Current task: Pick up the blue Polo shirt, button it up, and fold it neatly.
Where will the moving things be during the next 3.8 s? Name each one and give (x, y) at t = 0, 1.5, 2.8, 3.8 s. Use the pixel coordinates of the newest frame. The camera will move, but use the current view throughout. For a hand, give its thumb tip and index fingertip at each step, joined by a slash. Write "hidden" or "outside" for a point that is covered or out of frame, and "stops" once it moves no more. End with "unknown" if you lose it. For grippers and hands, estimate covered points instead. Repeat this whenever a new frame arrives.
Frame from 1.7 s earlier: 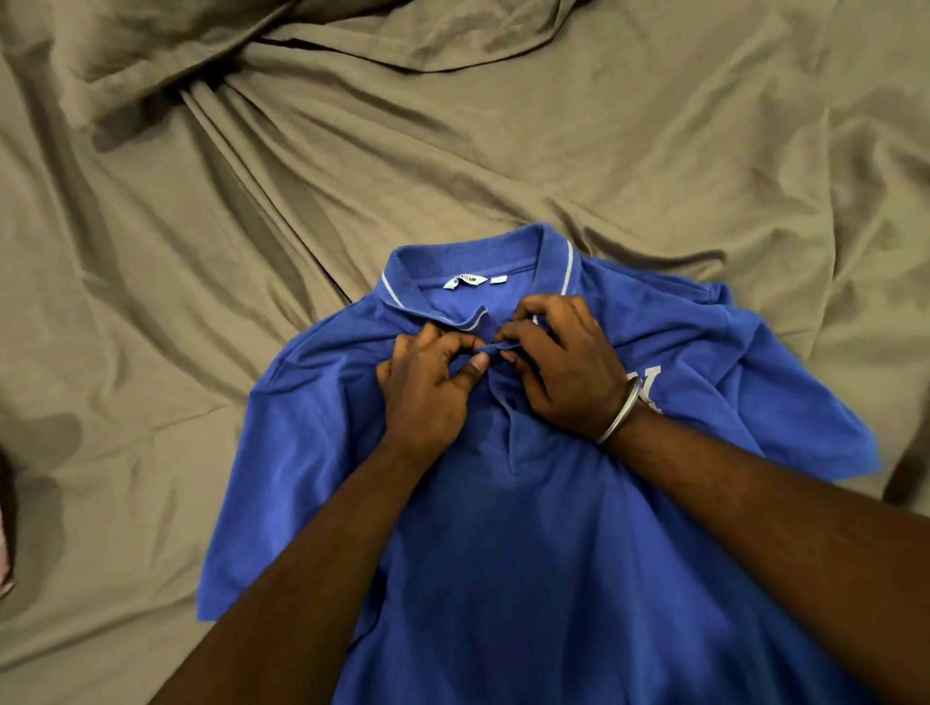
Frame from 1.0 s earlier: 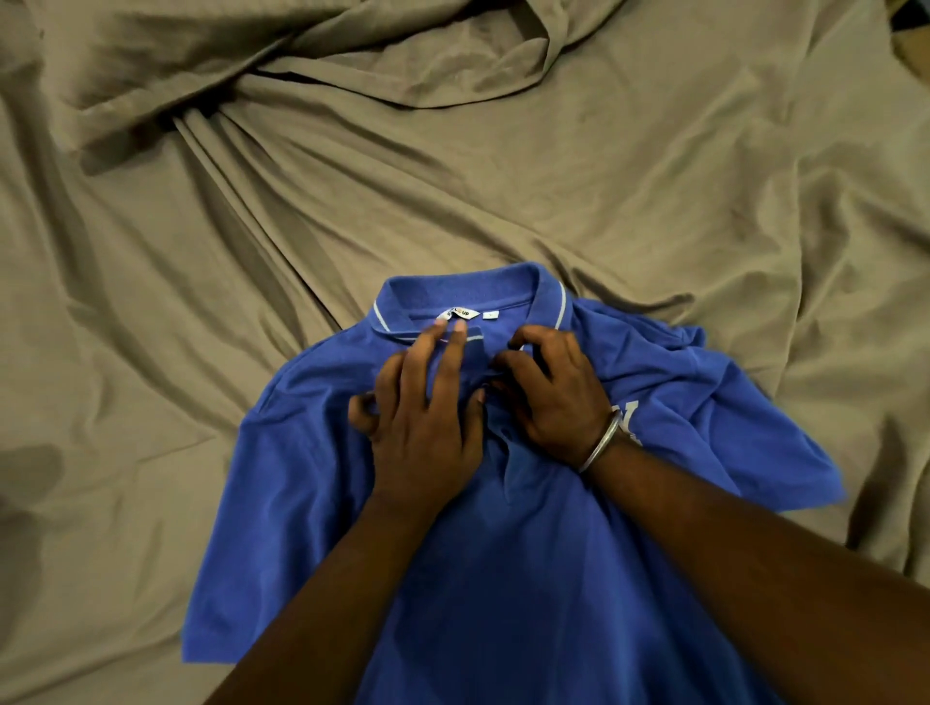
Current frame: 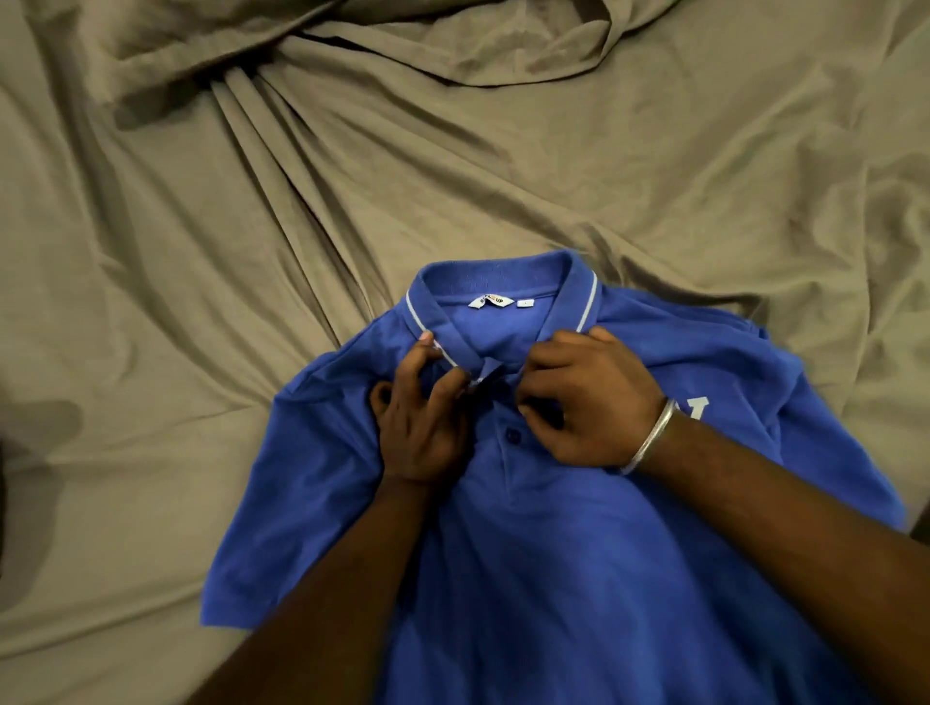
blue polo shirt: (538, 531) (554, 528) (618, 553) (725, 646)
left hand: (460, 386)/(464, 369) (459, 381)/(426, 323) (860, 336)/(798, 348) outside/(929, 490)
right hand: (527, 397)/(531, 398) (686, 327)/(715, 298) (900, 388)/outside outside

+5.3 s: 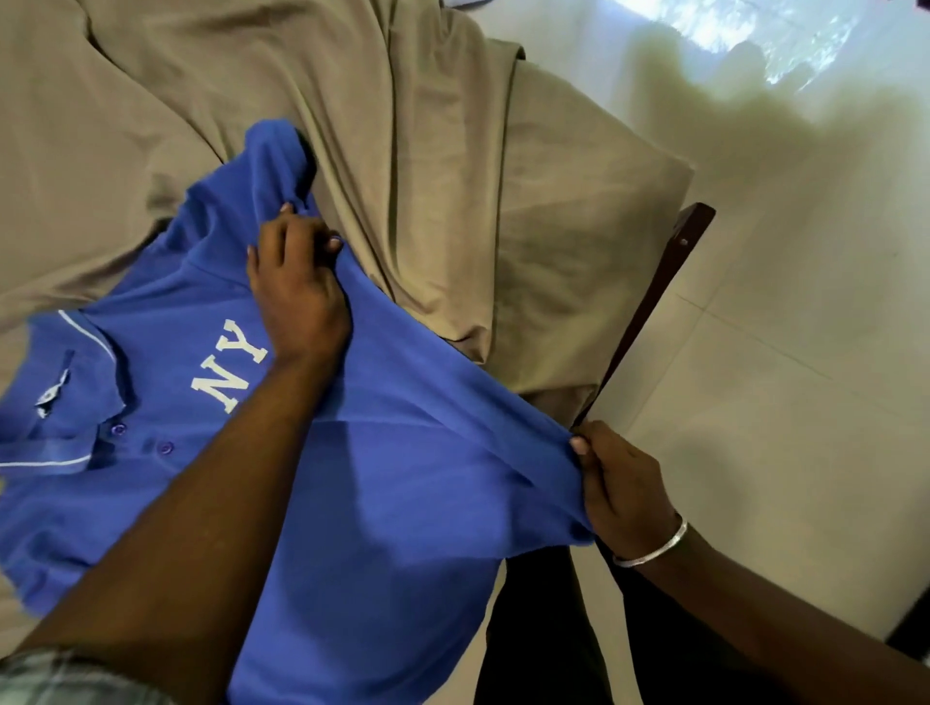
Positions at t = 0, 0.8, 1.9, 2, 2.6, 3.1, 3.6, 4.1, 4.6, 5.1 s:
blue polo shirt: (312, 472) (309, 470) (267, 452) (263, 452) (275, 474) (266, 495) (278, 489) (279, 490) (302, 483) (294, 502)
left hand: (316, 242)/(325, 246) (286, 233)/(293, 231) (450, 478)/(394, 427) (445, 487)/(391, 434) (438, 568)/(395, 508) (396, 582)/(352, 542) (317, 669)/(315, 687) outside outside outside
right hand: (589, 434)/(577, 435) (594, 447)/(603, 429) (553, 413)/(574, 389) (557, 423)/(551, 387) (586, 470)/(581, 458) (509, 423)/(528, 402) (515, 420)/(517, 404) (543, 422)/(530, 411) (592, 451)/(595, 426) (551, 449)/(569, 423)

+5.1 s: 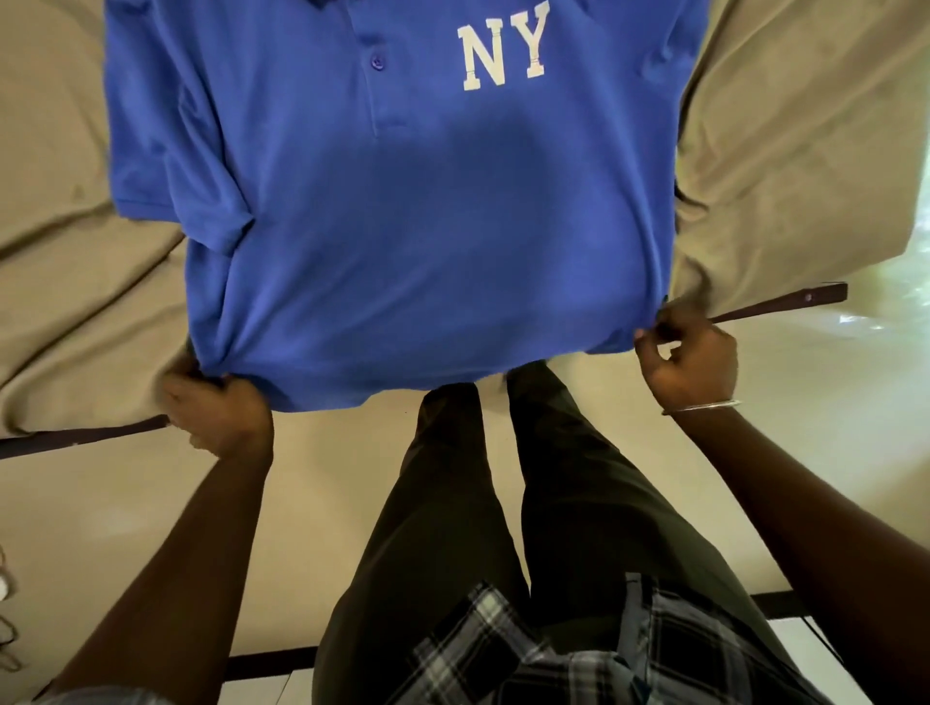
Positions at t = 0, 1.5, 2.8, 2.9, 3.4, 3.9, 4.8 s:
blue polo shirt: (414, 174) (418, 140) (360, 176) (356, 172) (413, 153) (562, 47) (561, 63)
left hand: (217, 378)/(195, 370) (360, 192)/(315, 140) (26, 129)/(24, 152) outside outside outside outside
right hand: (631, 326)/(645, 325) (607, 14)/outside (390, 138)/(412, 64) (390, 139)/(412, 66) (384, 140)/(407, 63) outside outside

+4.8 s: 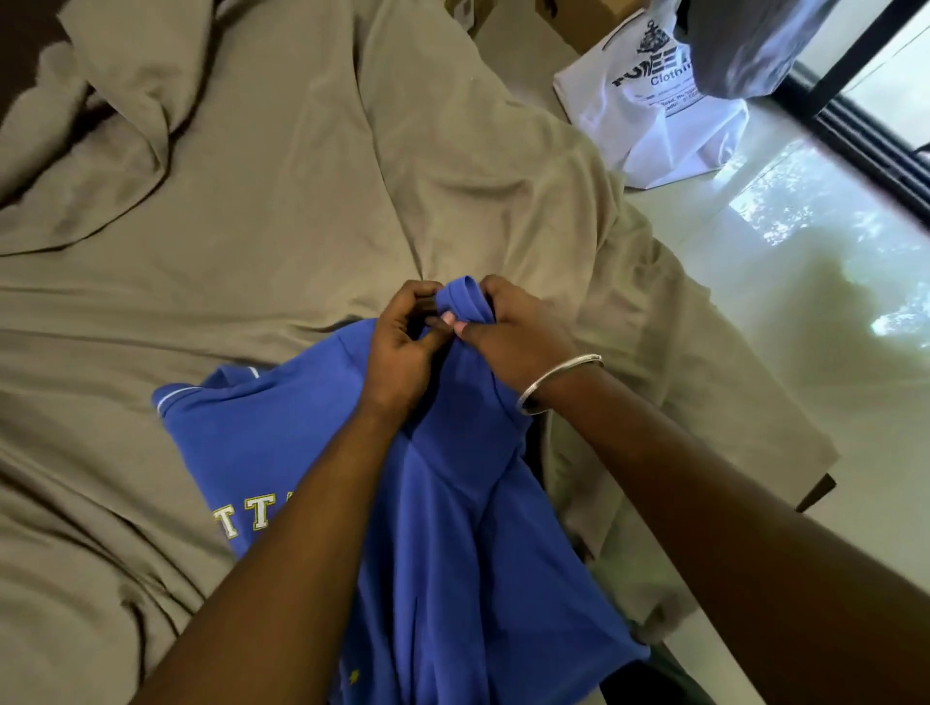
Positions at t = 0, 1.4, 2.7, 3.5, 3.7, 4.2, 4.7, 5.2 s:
blue polo shirt: (407, 501) (421, 546) (414, 490) (432, 547) (428, 551) (427, 598) (451, 539) (444, 529)
left hand: (453, 324)/(448, 298) (508, 372)/(497, 372) outside outside outside outside outside outside
right hand: (454, 318)/(466, 319) (480, 586)/(505, 619) (625, 665)/(623, 652) outside outside/(661, 692) outside outside outside

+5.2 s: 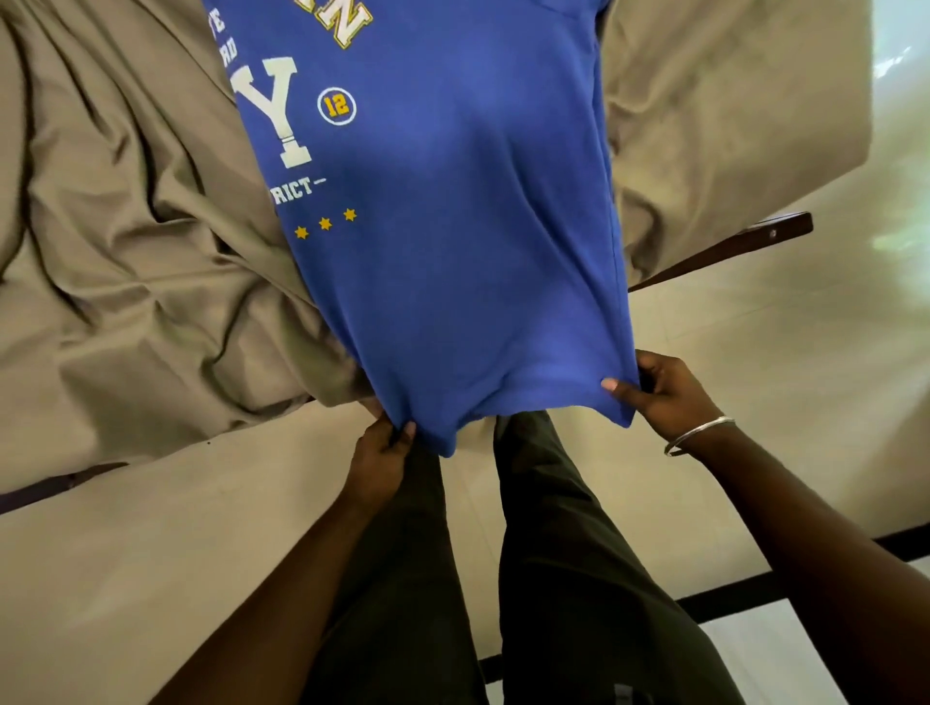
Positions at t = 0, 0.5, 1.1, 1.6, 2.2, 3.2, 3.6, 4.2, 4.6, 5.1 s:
blue polo shirt: (429, 145) (430, 151) (429, 87) (425, 68) (420, 66) (380, 97) (384, 107) (406, 144) (398, 134) (382, 122)
left hand: (419, 421)/(419, 433) (421, 420)/(409, 426) (427, 373)/(414, 374) (366, 140)/(334, 56) (327, 71)/outside (324, 83)/(285, 4) (246, 34)/outside (548, 132)/(557, 112) (482, 117)/(505, 114) (456, 108)/(498, 96)
right hand: (601, 382)/(602, 373) (612, 398)/(609, 369) (606, 269)/(604, 272) (504, 76)/outside outside (392, 114)/(399, 57) (580, 188)/(607, 155) (556, 306)/(585, 272) (573, 330)/(569, 326) (516, 371)/(545, 333)

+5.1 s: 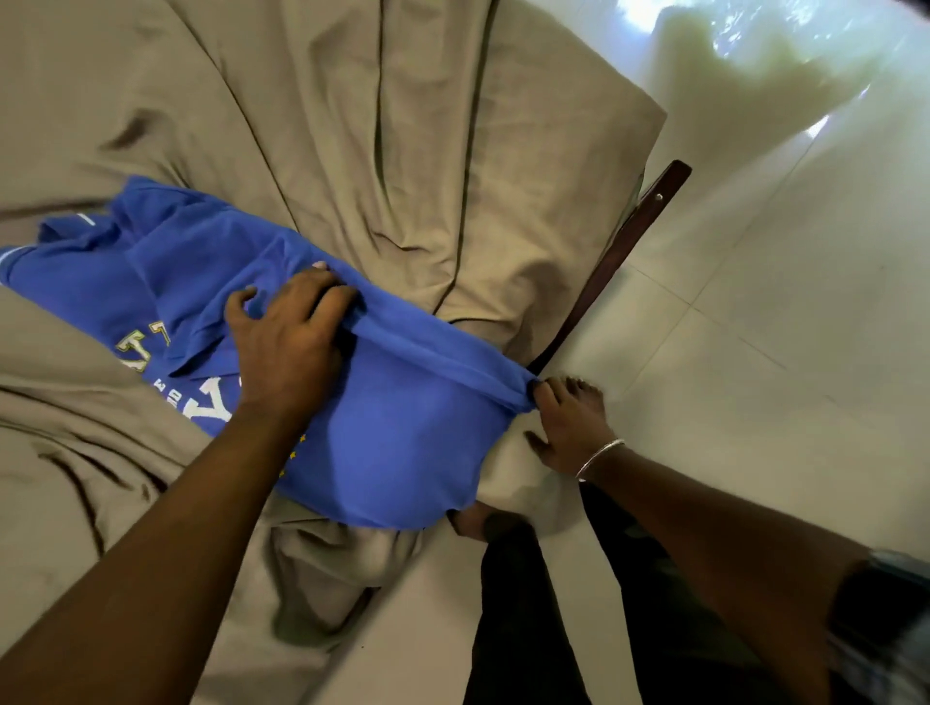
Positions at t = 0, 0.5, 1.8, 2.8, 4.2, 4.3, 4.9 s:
blue polo shirt: (291, 356) (280, 354) (320, 374) (285, 368) (209, 332) (223, 360) (194, 324)
left hand: (324, 318)/(345, 291) (450, 549)/(419, 527) (488, 634)/(484, 580) (372, 519)/(341, 519) (215, 445)/(235, 449) (211, 484)/(233, 488) (96, 354)/(97, 365)
right hand: (536, 447)/(538, 399) (503, 394)/(520, 362) (593, 443)/(536, 446) (449, 372)/(488, 395) (262, 287)/(317, 283) (269, 304)/(310, 280) (207, 198)/(286, 249)

